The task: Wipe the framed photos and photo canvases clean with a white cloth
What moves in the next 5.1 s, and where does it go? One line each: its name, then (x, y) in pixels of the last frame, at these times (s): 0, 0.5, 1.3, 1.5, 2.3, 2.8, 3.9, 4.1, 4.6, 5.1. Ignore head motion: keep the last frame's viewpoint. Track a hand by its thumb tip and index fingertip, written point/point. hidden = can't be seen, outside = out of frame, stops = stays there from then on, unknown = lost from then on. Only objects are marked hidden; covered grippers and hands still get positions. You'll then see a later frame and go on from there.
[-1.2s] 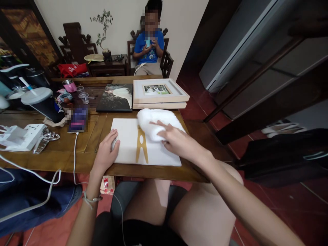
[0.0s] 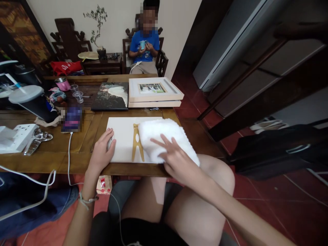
white cloth: (167, 141) (169, 145) (127, 119) (146, 118) (163, 129) (173, 160) (152, 125) (153, 133) (153, 140) (147, 141)
right hand: (169, 161)/(158, 163) (166, 162)/(155, 163) (121, 124)/(117, 127) (141, 121)/(136, 125) (164, 143)/(153, 145) (182, 184)/(168, 189) (155, 140)/(142, 142) (146, 149)/(136, 149) (163, 155)/(146, 159) (138, 161)/(132, 164)

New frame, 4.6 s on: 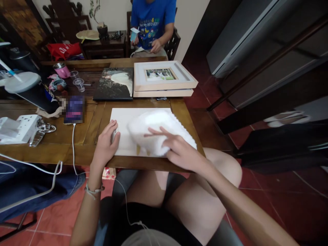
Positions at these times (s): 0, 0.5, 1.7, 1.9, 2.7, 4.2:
white cloth: (160, 133) (152, 134) (150, 125) (144, 123) (129, 110) (178, 136)
left hand: (120, 133)/(121, 125) (119, 132)/(121, 125) (116, 131)/(120, 124) (107, 127)/(113, 119) (118, 132)/(119, 125) (119, 133)/(119, 125)
right hand: (169, 150)/(152, 154) (142, 155)/(137, 158) (145, 142)/(136, 141) (128, 137)/(125, 137) (123, 121)/(118, 123) (170, 157)/(162, 156)

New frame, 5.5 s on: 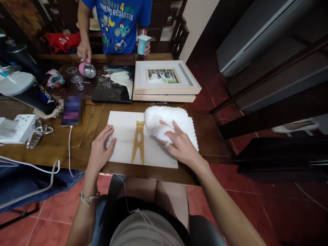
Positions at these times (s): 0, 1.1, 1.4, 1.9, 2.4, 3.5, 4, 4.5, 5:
white cloth: (171, 127) (172, 150) (169, 135) (173, 154) (170, 123) (175, 157) (169, 112) (161, 146) (149, 144)
right hand: (165, 141)/(160, 144) (165, 170)/(161, 174) (165, 152)/(161, 157) (169, 174)/(163, 179) (156, 140)/(154, 142) (176, 183)/(164, 185) (171, 134)/(160, 138) (163, 169)/(150, 170) (131, 160)/(131, 162)

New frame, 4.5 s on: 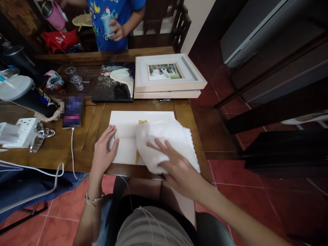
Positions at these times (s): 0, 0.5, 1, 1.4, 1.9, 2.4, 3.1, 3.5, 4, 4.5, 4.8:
white cloth: (166, 146) (153, 144) (153, 120) (153, 155) (139, 127) (150, 121) (176, 116) (183, 164) (153, 140) (163, 117) (139, 141)
left hand: (118, 139)/(119, 130) (117, 140)/(119, 130) (116, 139)/(119, 130) (115, 139)/(119, 130) (108, 136)/(113, 127) (116, 138)/(119, 130) (116, 138)/(118, 129) (116, 138)/(118, 129) (116, 137)/(117, 128) (116, 137)/(117, 129) (112, 136)/(117, 128)
right hand: (169, 169)/(156, 171) (135, 161)/(136, 163) (143, 138)/(135, 135) (143, 177)/(138, 178) (123, 147)/(122, 147) (147, 136)/(138, 139) (171, 132)/(162, 134) (203, 189)/(184, 194) (137, 160)/(135, 160) (157, 135)/(147, 134) (121, 165)/(121, 161)

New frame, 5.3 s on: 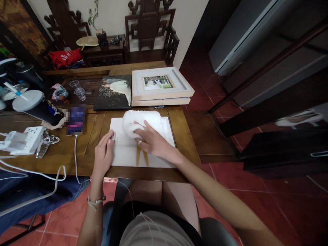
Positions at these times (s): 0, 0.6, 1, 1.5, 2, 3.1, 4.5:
white cloth: (145, 126) (138, 132) (168, 126) (177, 148) (156, 127) hidden (172, 142)
white photo canvas of wedding couple: (142, 142) (142, 142) (142, 142) (138, 142) (149, 138) (125, 153) (103, 69)
dark photo canvas of bride: (114, 92) (114, 92) (114, 92) (114, 92) (114, 92) (114, 92) (111, 100)
left hand: (111, 140)/(114, 132) (109, 141)/(114, 133) (116, 143)/(111, 132) (104, 139)/(107, 133) (97, 167)/(96, 140) (97, 180)/(95, 165) (106, 107)/(101, 110)
right hand: (136, 139)/(132, 139) (129, 148)/(126, 147) (158, 143)/(154, 145) (169, 171)/(164, 174) (158, 163)/(160, 168) unknown

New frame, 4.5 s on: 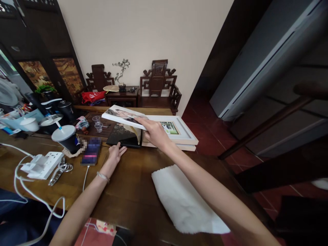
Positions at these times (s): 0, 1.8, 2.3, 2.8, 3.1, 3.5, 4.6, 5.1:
white cloth: (183, 202) (183, 202) (203, 198) (314, 190) (250, 207) (212, 190) (197, 195) (198, 187)
white photo canvas of wedding couple: (127, 118) (128, 130) stops
dark photo canvas of bride: (126, 135) hidden hidden hidden (143, 201) (158, 195) (164, 188) (164, 188)
right hand: (149, 130)/(133, 118) (186, 210)/(185, 209) (189, 209)/(184, 215) (273, 196)/(289, 210) (228, 215)/(212, 195) (205, 207)/(194, 212) (188, 219)/(177, 216) (190, 205)/(178, 201)

